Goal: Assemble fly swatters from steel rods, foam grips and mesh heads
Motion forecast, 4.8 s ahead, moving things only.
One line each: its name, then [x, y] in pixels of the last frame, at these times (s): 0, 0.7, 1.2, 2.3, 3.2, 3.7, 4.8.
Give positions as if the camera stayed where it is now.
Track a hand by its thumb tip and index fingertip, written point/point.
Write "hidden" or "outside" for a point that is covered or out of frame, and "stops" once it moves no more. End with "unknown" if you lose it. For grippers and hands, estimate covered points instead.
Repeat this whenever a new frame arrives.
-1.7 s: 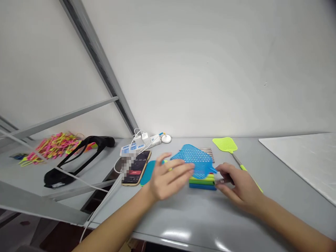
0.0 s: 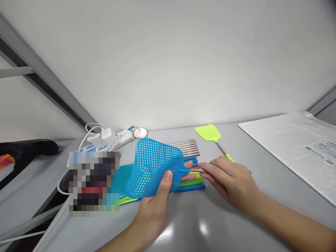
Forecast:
blue fly swatter: [174, 169] [176, 169] [179, 177] [163, 163] [107, 145] [68, 199] [6, 153]
left hand: [170, 172]/[183, 168] [172, 172]/[183, 167] [178, 182]/[189, 186] [164, 163]/[175, 172] [126, 147]/[136, 147] [162, 172]/[170, 187] [117, 135]/[109, 159]
right hand: [205, 174]/[201, 169] [207, 178]/[201, 171] [206, 186]/[194, 184] [199, 181]/[200, 198] [208, 170]/[217, 177] [203, 180]/[203, 174] [224, 139]/[230, 143]

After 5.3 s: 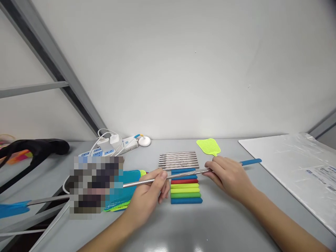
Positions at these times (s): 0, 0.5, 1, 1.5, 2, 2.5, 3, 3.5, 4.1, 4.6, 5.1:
blue fly swatter: [13, 209] [15, 173] [3, 160] [54, 188] [54, 191] [100, 184] [102, 201] [136, 163] [119, 152] [165, 182] [185, 176]
left hand: [166, 172]/[163, 195] [151, 155]/[142, 179] [132, 146]/[129, 167] [165, 168]/[164, 193] [136, 161]/[154, 175] [99, 171]/[126, 159] [137, 173]/[152, 169] [125, 163]/[143, 161] [119, 148]/[133, 146] [161, 177]/[173, 177] [184, 193]/[193, 182]
right hand: [205, 171]/[209, 172] [220, 160]/[226, 163] [225, 157]/[232, 161] [208, 172]/[219, 178] [215, 168]/[225, 173] [225, 158]/[240, 166] [203, 174]/[216, 185] [213, 167]/[224, 174] [220, 169]/[228, 170] [194, 194]/[200, 201] [197, 189]/[193, 193]

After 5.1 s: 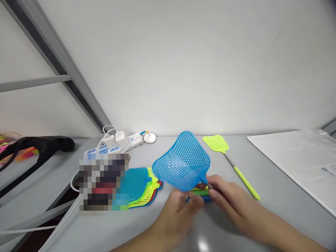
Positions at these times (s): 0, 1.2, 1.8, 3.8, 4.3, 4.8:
blue fly swatter: [197, 174] [234, 147] [231, 145] [243, 146] stops
left hand: [199, 192]/[205, 181] [204, 223]/[213, 224] [207, 227]/[215, 226] unknown
right hand: [211, 188]/[205, 192] [239, 152]/[240, 155] [237, 153]/[237, 153] [247, 158]/[253, 164] [248, 158]/[252, 164] [247, 155]/[254, 163]

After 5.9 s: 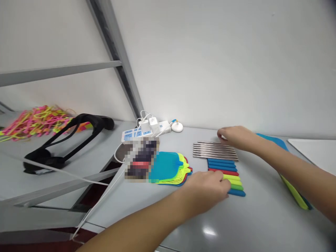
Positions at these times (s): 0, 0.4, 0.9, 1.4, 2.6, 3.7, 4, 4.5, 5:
blue foam grip: [234, 192] [233, 197] [255, 205] [230, 182] [230, 197] [229, 184] [233, 188] [231, 187] [183, 134]
telescopic steel rod: [215, 143] [216, 142] [236, 128] [329, 169] [281, 193] [252, 188] [253, 194] [252, 189] [198, 114]
left hand: [227, 197]/[220, 191] [230, 204]/[222, 199] [244, 210]/[236, 204] [240, 188]/[238, 185] [244, 203]/[232, 201] [226, 179]/[234, 176] [242, 194]/[241, 186] [245, 192]/[231, 192] [189, 133]/[185, 138]
right hand: [221, 139]/[221, 141] [222, 140]/[221, 142] [242, 137]/[244, 135] [298, 167]/[295, 167] [256, 198]/[253, 196] [253, 197]/[247, 199] [248, 202]/[245, 206] [253, 196]/[243, 188] [199, 196]/[190, 180]

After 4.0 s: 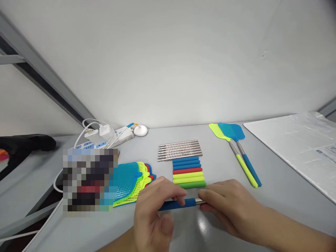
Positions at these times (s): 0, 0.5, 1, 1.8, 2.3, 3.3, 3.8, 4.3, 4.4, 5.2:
blue foam grip: [174, 205] [188, 192] [125, 147] [134, 152] [170, 175] [167, 177] [181, 186] hidden hidden hidden
telescopic steel rod: [200, 202] [206, 190] [138, 119] [151, 131] [194, 165] [192, 166] [201, 176] [199, 190] [203, 196] [207, 169]
blue mesh swatter head: [123, 181] [123, 181] [123, 181] [162, 212] [263, 147] [249, 149] [255, 149] [249, 156] [246, 158] [273, 142]
left hand: [174, 217]/[187, 196] [199, 197]/[189, 198] [130, 144]/[131, 149] [143, 148]/[139, 158] [176, 177]/[166, 186] [174, 177]/[167, 182] [183, 192]/[183, 190] [192, 202]/[194, 209] [200, 209]/[203, 216] [176, 185]/[175, 193]
right hand: [204, 205]/[203, 210] [208, 197]/[199, 191] [155, 215]/[144, 198] [175, 210]/[160, 209] [235, 159]/[239, 175] [236, 163]/[242, 180] [231, 160]/[233, 176] [225, 173]/[227, 192] [221, 178]/[222, 195] [232, 149]/[241, 167]

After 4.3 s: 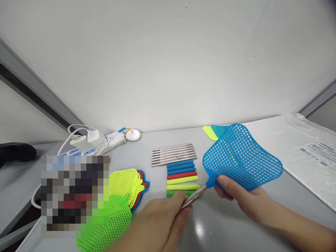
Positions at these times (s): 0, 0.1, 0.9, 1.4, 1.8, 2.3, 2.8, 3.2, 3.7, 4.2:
blue foam grip: hidden hidden hidden hidden [117, 221] [75, 179] [99, 197] [92, 191] [83, 187] [73, 178]
telescopic steel rod: [194, 197] [198, 203] [202, 173] [213, 161] [227, 183] [217, 144] [234, 152] [237, 168] [235, 153] [233, 145]
blue mesh swatter head: [242, 158] [238, 160] [262, 143] [290, 126] [308, 156] [332, 117] outside outside outside outside
left hand: [187, 210]/[190, 217] [195, 217]/[199, 224] [170, 192]/[170, 201] [168, 185]/[167, 189] [181, 199]/[180, 190] [144, 167]/[135, 176] [167, 178]/[160, 178] [167, 183]/[146, 189] [152, 172]/[136, 182] [133, 158]/[125, 170]
right hand: [219, 177]/[222, 197] [215, 182]/[217, 200] [225, 152]/[234, 169] [231, 139]/[236, 160] [202, 179]/[217, 202] [244, 128]/[259, 147] [233, 138]/[240, 160] [222, 155]/[235, 179] [241, 135]/[252, 160] [252, 128]/[261, 151]

